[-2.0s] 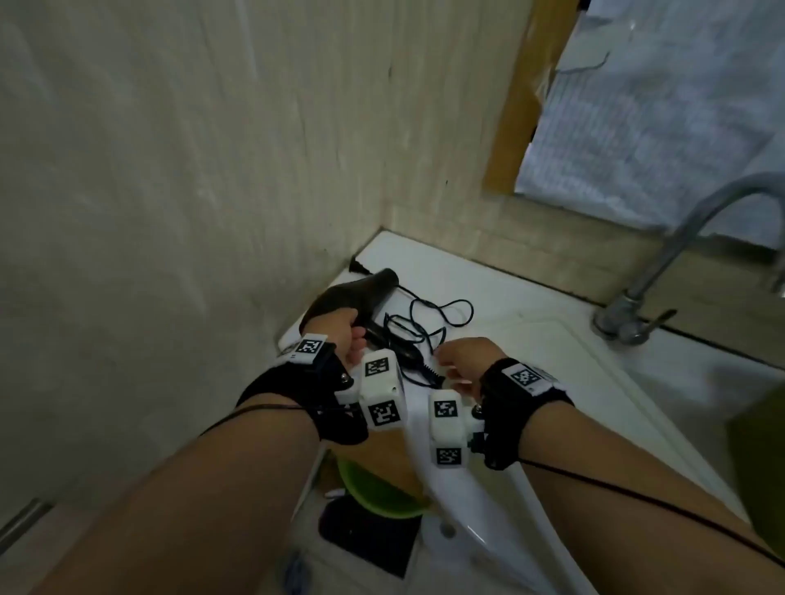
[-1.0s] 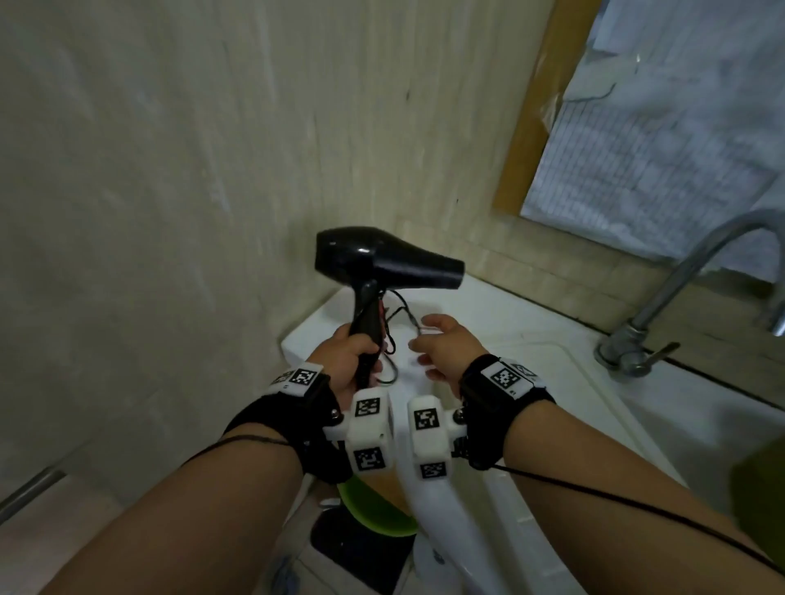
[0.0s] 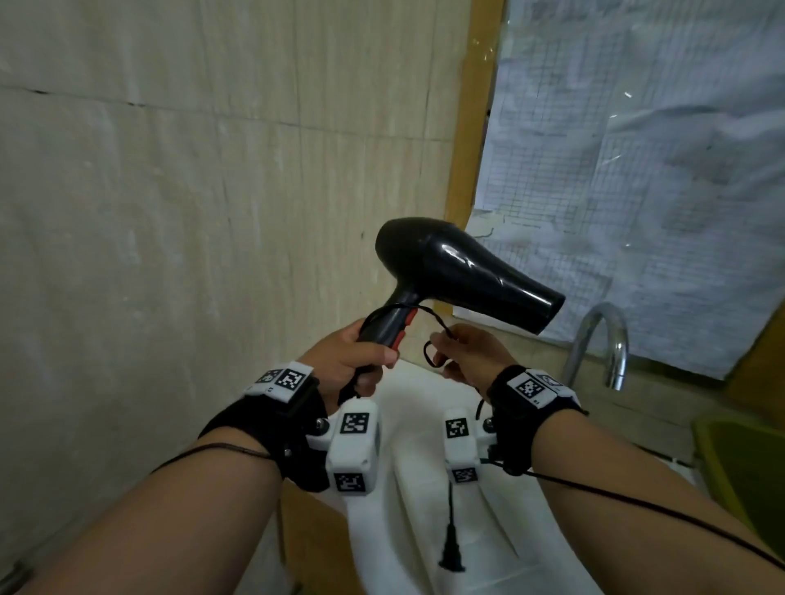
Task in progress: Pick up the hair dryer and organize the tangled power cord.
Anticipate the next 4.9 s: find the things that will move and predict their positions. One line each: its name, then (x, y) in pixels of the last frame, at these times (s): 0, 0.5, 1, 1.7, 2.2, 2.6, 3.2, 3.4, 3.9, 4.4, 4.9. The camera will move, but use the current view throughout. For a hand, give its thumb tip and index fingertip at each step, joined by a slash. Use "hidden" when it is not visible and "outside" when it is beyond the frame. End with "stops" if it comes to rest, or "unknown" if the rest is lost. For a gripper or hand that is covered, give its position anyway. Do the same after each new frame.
black hair dryer with power cord: (442, 272) (432, 294) (417, 303) (438, 341) (419, 258) (416, 240) (467, 337) (471, 377) (444, 358) (418, 282) (405, 243)
left hand: (396, 359)/(401, 335) (358, 383)/(379, 345) (328, 369)/(353, 322) (375, 364)/(375, 341) (387, 315)/(379, 302) (370, 304)/(379, 306) (390, 332)/(387, 364) (396, 363)/(398, 365) (400, 347)/(378, 363) (372, 311)/(383, 338) (344, 291)/(375, 309)
right hand: (428, 334)/(432, 347) (463, 315)/(458, 316) (467, 300)/(465, 310) (466, 280)/(461, 290) (454, 319)/(458, 338) (461, 312)/(465, 325) (487, 315)/(486, 322) (487, 315)/(488, 321) (464, 324)/(484, 325) (457, 344)/(466, 357) (458, 335)/(451, 337)

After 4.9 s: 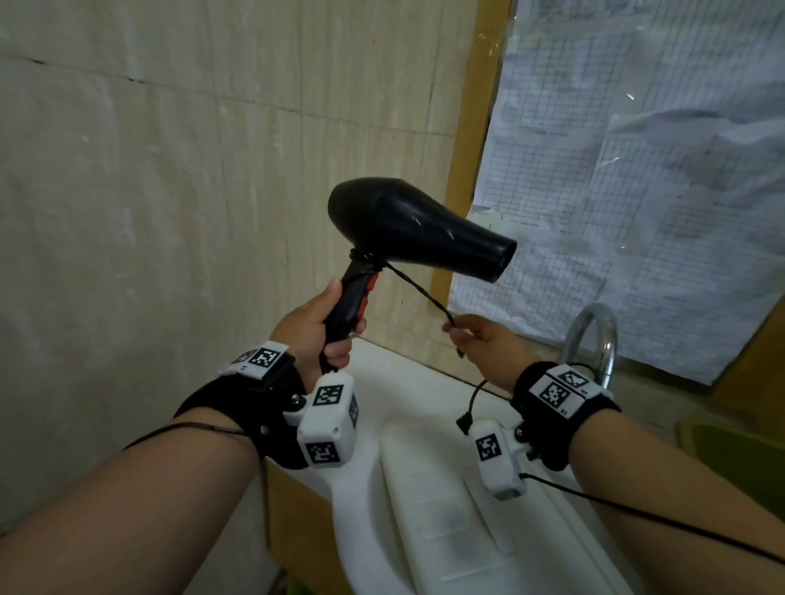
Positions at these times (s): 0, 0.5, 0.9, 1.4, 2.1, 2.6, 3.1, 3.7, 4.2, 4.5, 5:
black hair dryer with power cord: (400, 233) (449, 307) (462, 377) (432, 369) (393, 251) (450, 317) (462, 398) (410, 334) (389, 262) (391, 252) (440, 304)
left hand: (336, 277)/(366, 297) (363, 319)/(379, 347) (386, 364)/(393, 363) (387, 356)/(371, 369) (331, 289)/(357, 311) (367, 325)/(379, 355) (390, 376)/(387, 385) (368, 331)/(354, 358) (339, 299)/(357, 328) (338, 297)/(361, 318) (353, 313)/(375, 349)
right hand: (449, 327)/(441, 330) (487, 323)/(479, 319) (492, 330)/(482, 324) (463, 317)/(454, 280) (455, 340)/(447, 348) (474, 333)/(476, 347) (488, 298)/(488, 307) (443, 301)/(453, 316) (436, 340)/(442, 358) (433, 334)/(439, 357) (463, 333)/(461, 332)

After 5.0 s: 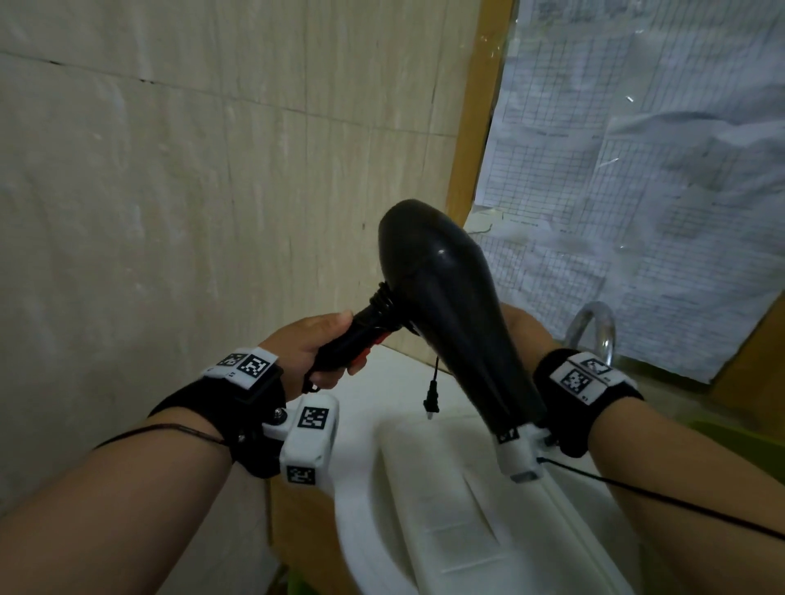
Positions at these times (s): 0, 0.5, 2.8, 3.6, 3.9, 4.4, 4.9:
black hair dryer with power cord: (442, 299) (445, 405) (464, 312) (440, 392) (423, 340) (403, 267) (445, 262)
left hand: (356, 307)/(378, 343) (377, 385)/(381, 380) (368, 326)/(389, 358) (397, 365)/(379, 378) (379, 335)/(369, 371) (343, 303)/(368, 324) (404, 339)/(390, 336)
right hand: (464, 329)/(462, 327) (483, 322)/(476, 307) (498, 323)/(502, 328) (491, 249)/(488, 262) (450, 278)/(439, 288) (446, 367)/(439, 368) (448, 357)/(436, 349)

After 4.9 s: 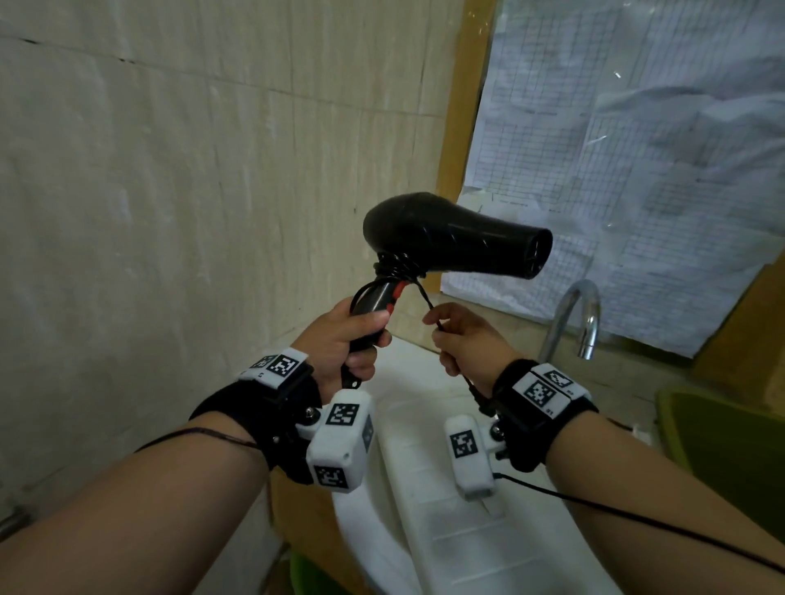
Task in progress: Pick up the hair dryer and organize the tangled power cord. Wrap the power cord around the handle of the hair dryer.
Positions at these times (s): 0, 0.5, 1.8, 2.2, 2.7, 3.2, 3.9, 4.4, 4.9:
black hair dryer with power cord: (432, 240) (414, 234) (353, 307) (366, 285) (360, 294) (378, 312) (356, 291) (365, 293) (360, 278)
left hand: (392, 316)/(379, 313) (393, 311)/(404, 315) (358, 311)/(343, 304) (375, 284)/(368, 303) (377, 321)/(333, 302) (384, 343)/(353, 307) (343, 333)/(346, 281) (357, 327)/(368, 286) (365, 294)/(370, 291)
right hand: (437, 335)/(424, 326) (406, 289)/(382, 326) (434, 313)/(412, 331) (418, 346)/(402, 336) (411, 342)/(392, 327) (434, 316)/(434, 315) (426, 356)/(426, 346) (419, 328)/(416, 319) (430, 325)/(418, 293)

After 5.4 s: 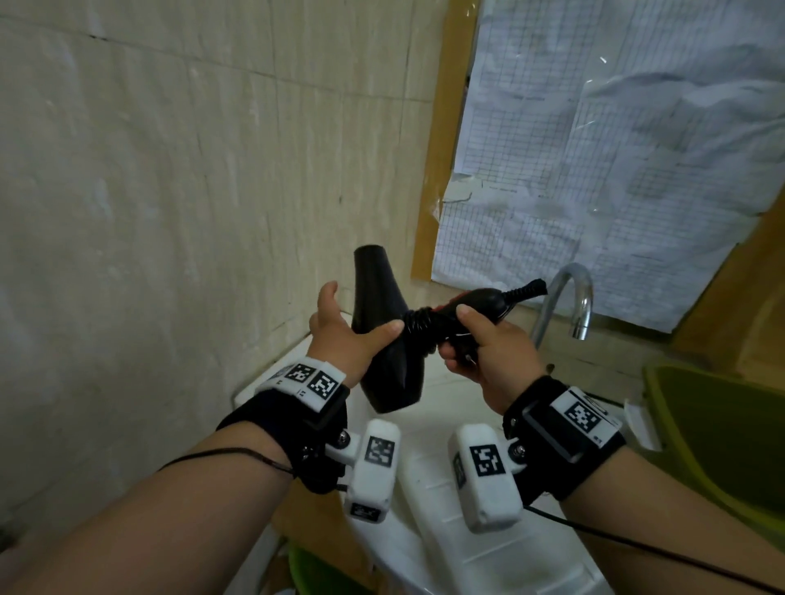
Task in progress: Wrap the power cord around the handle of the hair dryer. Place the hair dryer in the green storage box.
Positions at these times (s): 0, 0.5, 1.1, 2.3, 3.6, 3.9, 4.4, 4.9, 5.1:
black hair dryer with power cord: (392, 326) (416, 372) (451, 404) (494, 410) (480, 398) (498, 379) (608, 329) (724, 359) (775, 398)
left hand: (400, 321)/(338, 280) (440, 348)/(447, 308) (472, 352)/(469, 326) (497, 330)/(500, 334) (502, 344)/(505, 323) (508, 351)/(500, 308) (601, 330)/(563, 322) (724, 329)/(697, 341) (763, 346)/(737, 361)
right hand: (457, 306)/(438, 311) (449, 324)/(433, 333) (453, 339)/(464, 319) (500, 336)/(497, 321) (500, 342)/(515, 325) (532, 323)/(553, 306) (720, 281)/(746, 275) outside outside

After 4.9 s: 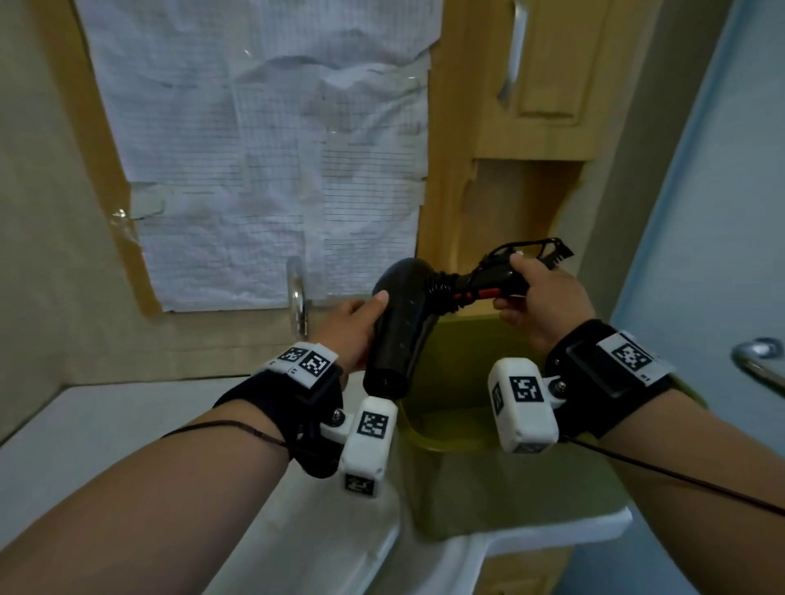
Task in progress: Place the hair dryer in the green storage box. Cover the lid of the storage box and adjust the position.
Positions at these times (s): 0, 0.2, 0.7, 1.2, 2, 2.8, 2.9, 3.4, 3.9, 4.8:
black hair dryer with power cord: (410, 314) (454, 332) (457, 400) (463, 422) hidden (474, 405) (474, 405) (474, 405) (474, 405) hidden
white plastic storage box lid: (307, 521) (307, 521) (307, 521) (307, 521) (307, 521) (307, 521) (287, 516) (271, 503) (269, 444) (473, 326)
left hand: (386, 293)/(385, 306) (420, 297)/(419, 313) (416, 309)/(411, 324) (411, 317)/(411, 335) (312, 328)/(321, 343) (107, 444)/(119, 460) (106, 452)/(116, 468) (100, 460)/(108, 470) (101, 410)/(115, 418) (353, 312)/(357, 316)
right hand: (512, 254)/(505, 266) (550, 276)/(546, 288) (493, 337)/(489, 338) (520, 342)/(520, 352) (349, 324)/(350, 323) (234, 491)/(263, 485) (246, 503)/(271, 496) (223, 494)/(240, 472) (199, 461)/(205, 436) (482, 329)/(463, 302)

